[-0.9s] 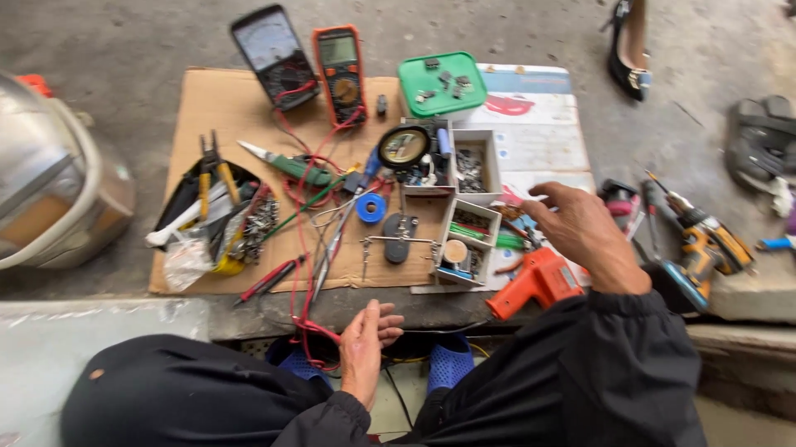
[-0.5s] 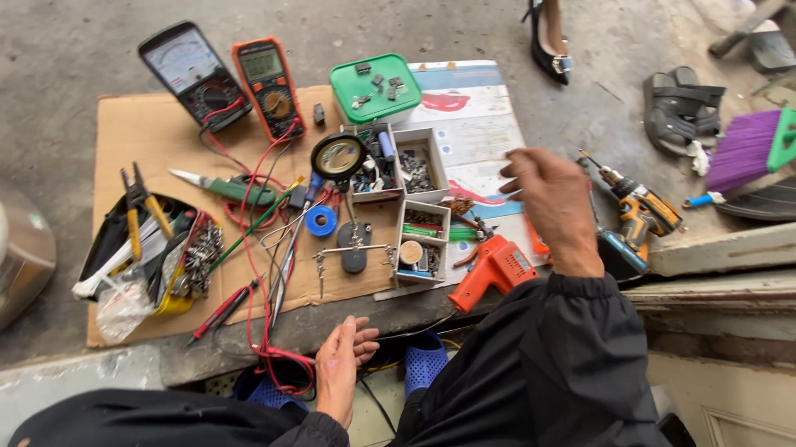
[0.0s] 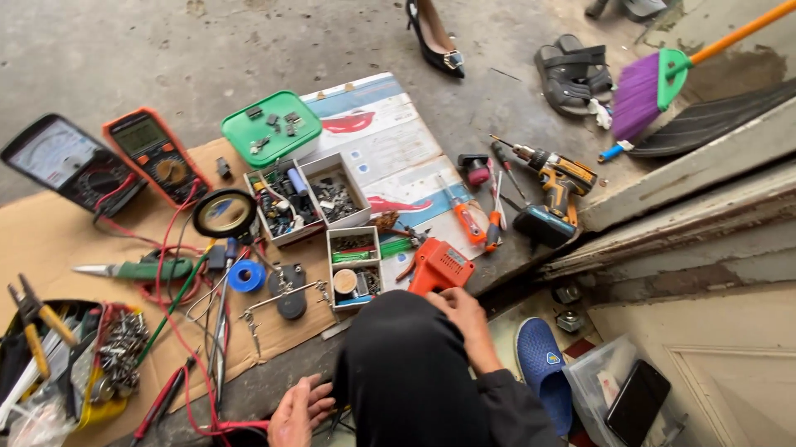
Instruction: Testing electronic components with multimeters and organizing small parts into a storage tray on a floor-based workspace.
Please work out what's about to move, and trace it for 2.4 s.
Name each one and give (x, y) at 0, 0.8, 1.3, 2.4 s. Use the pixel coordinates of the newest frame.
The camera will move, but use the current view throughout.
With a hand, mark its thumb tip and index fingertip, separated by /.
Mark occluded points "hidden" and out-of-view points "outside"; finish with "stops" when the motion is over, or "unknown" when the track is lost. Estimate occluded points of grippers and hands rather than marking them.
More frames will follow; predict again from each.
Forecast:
orange soldering gun: (438, 267) (458, 249) (460, 243) (460, 243)
left hand: (300, 384)/(317, 380) (264, 401)/(277, 398) (269, 392)/(294, 409) (281, 385)/(286, 383)
right hand: (432, 295)/(441, 299) (434, 278)/(431, 294) (468, 297)/(460, 307) (437, 274)/(455, 240)

